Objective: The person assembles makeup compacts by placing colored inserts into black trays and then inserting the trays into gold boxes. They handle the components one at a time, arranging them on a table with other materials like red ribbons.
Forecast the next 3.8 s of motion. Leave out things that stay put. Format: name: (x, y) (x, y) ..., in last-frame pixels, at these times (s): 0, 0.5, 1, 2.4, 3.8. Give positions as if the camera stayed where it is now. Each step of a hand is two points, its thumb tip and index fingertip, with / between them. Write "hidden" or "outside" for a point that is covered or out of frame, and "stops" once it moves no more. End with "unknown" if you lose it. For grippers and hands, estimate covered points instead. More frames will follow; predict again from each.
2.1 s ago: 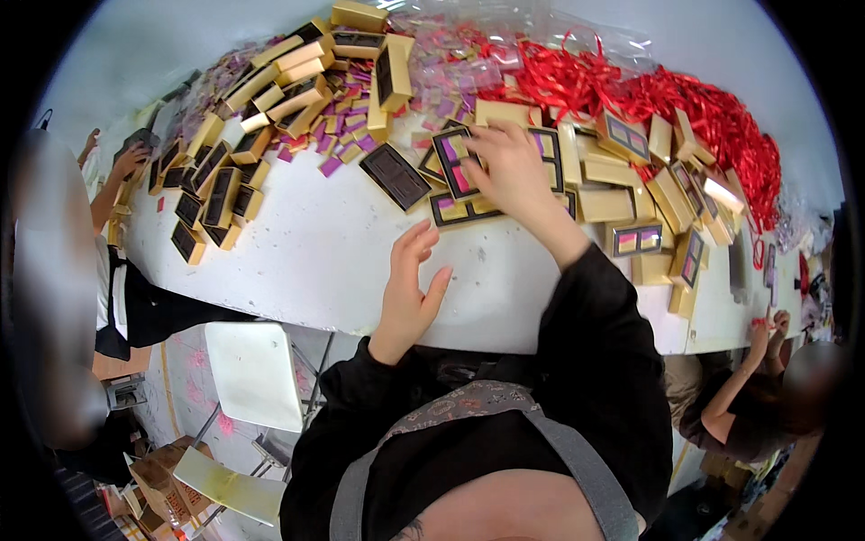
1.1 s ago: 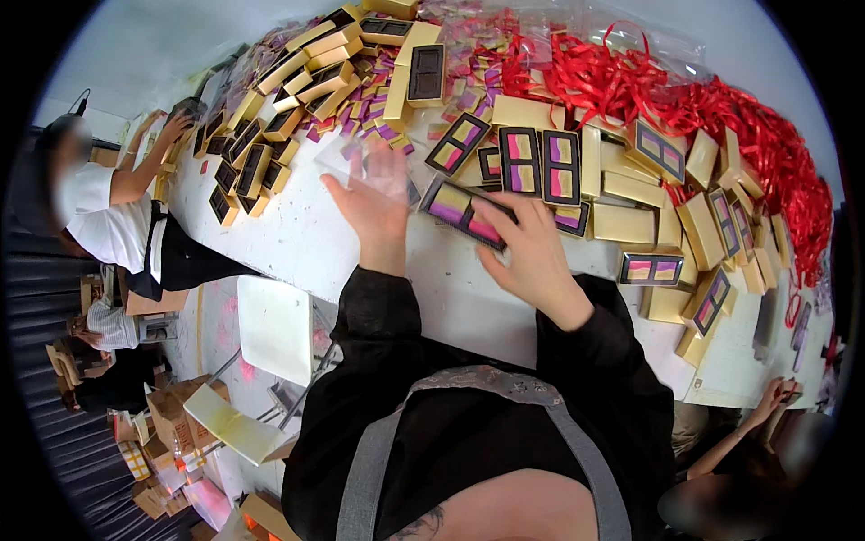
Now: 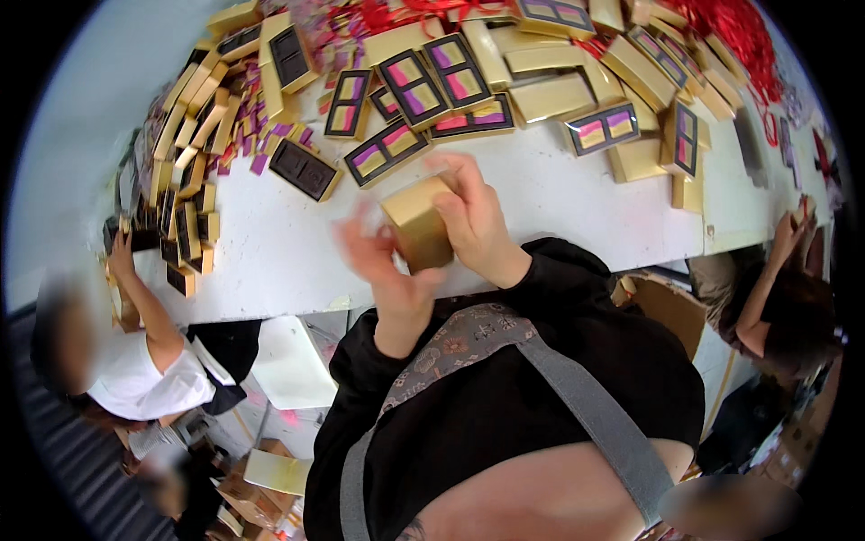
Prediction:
gold box with colored inserts: (422, 223) (430, 265) (426, 257) (640, 25) (640, 25)
gold box with colored inserts: (414, 89) (414, 89) (414, 89) (394, 129) (429, 190)
clear plastic sleeve: (422, 223) (434, 265) (432, 259) hidden hidden
clear plastic sleeve: hidden hidden hidden (303, 209) (432, 189)
left hand: (409, 236)/(330, 212) (447, 244)/(417, 215) (451, 241)/(421, 206) (256, 225)/(301, 180) (417, 206)/(361, 181)
right hand: (427, 202)/(425, 169) (433, 212)/(431, 197) (452, 227)/(430, 205) (418, 169)/(412, 133) (443, 162)/(444, 153)

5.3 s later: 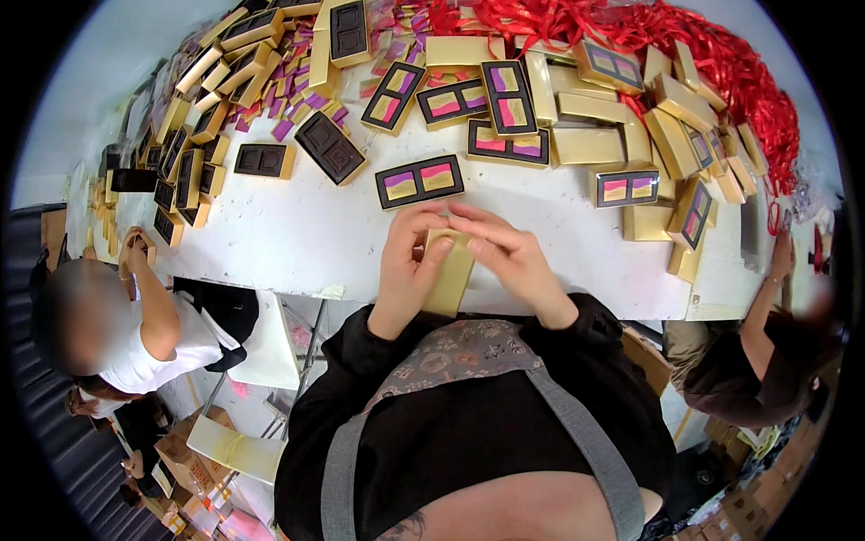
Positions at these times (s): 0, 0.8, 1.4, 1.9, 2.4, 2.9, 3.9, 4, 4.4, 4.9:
gold box with colored inserts: (445, 270) (651, 27) stops
gold box with colored inserts: (508, 97) (508, 97) (505, 96) (457, 202) (421, 185) (476, 195) (456, 254) (454, 255) (465, 247) (663, 57)
clear plastic sleeve: hidden hidden (345, 139) (369, 137) (325, 137) (476, 196) (455, 256) (453, 257) (461, 251) hidden
left hand: (454, 243)/(443, 219) (407, 204)/(403, 181) (307, 142)/(331, 91) (301, 142)/(353, 105) (282, 147)/(316, 109) (425, 181)/(455, 165) (467, 236)/(442, 206) (466, 237)/(441, 207) (466, 229)/(440, 190) (632, 275)/(627, 231)
right hand: (470, 242)/(457, 225) outside (489, 138)/(509, 112) (492, 240)/(495, 210) (447, 241)/(452, 206) (465, 236)/(482, 162) (461, 196)/(452, 190) (460, 196)/(452, 192) (477, 229)/(463, 203) outside

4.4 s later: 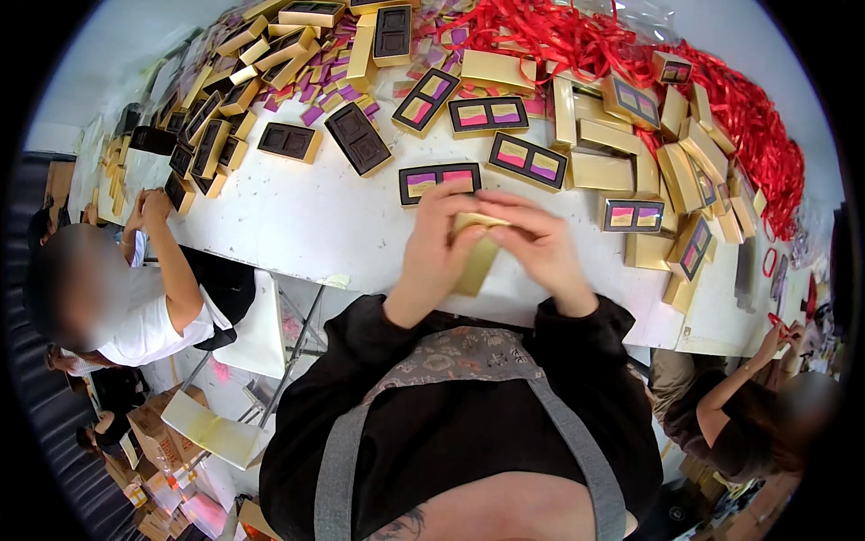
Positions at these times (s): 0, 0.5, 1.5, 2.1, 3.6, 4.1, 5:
gold box with colored inserts: (474, 252) (678, 96) stops
clear plastic sleeve: hidden hidden (343, 199) (294, 178) (601, 430) (606, 416) (523, 350)
red ribbon loop: hidden hidden (415, 261) (537, 114) (565, 92) stops
left hand: (480, 232)/(462, 191) (632, 291)/(631, 250) (302, 189)/(336, 162) (248, 181)/(285, 147) (567, 454)/(595, 386) (571, 462)/(599, 412) (487, 379)/(545, 342)
right hand: (492, 233)/(482, 206) (566, 8)/(568, 8) (446, 240)/(432, 208) (542, 84)/(541, 62) outside (548, 16)/(541, 19) (433, 192)/(439, 140)

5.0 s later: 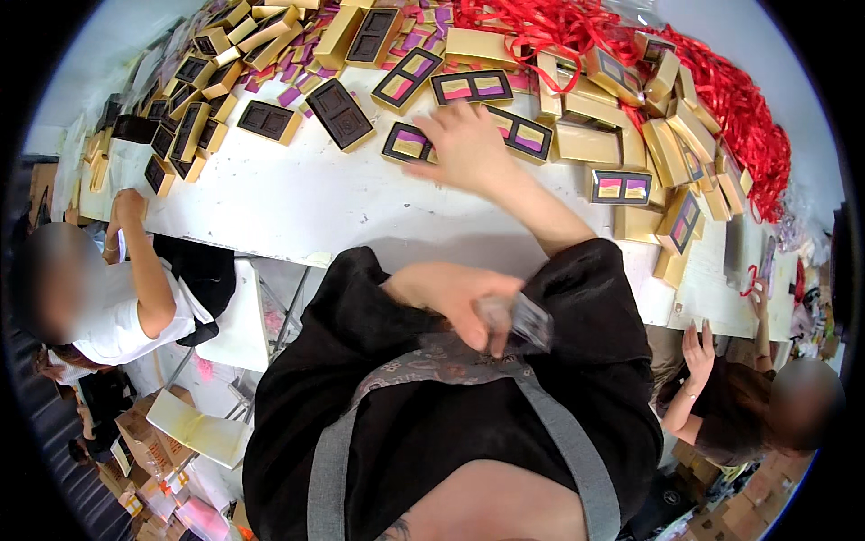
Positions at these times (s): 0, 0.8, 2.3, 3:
gold box with colored inserts: (420, 147) (419, 185) (449, 237) (630, 115)
clear plastic sleeve: (514, 322) (320, 142) (449, 238) (630, 116)
left hand: (477, 352)/(536, 315) (268, 147)/(301, 107) (460, 217)/(446, 186) (421, 164)/(404, 127)
right hand: (413, 167)/(419, 115) (429, 225)/(440, 180) (459, 185)/(453, 181) (593, 146)/(594, 125)

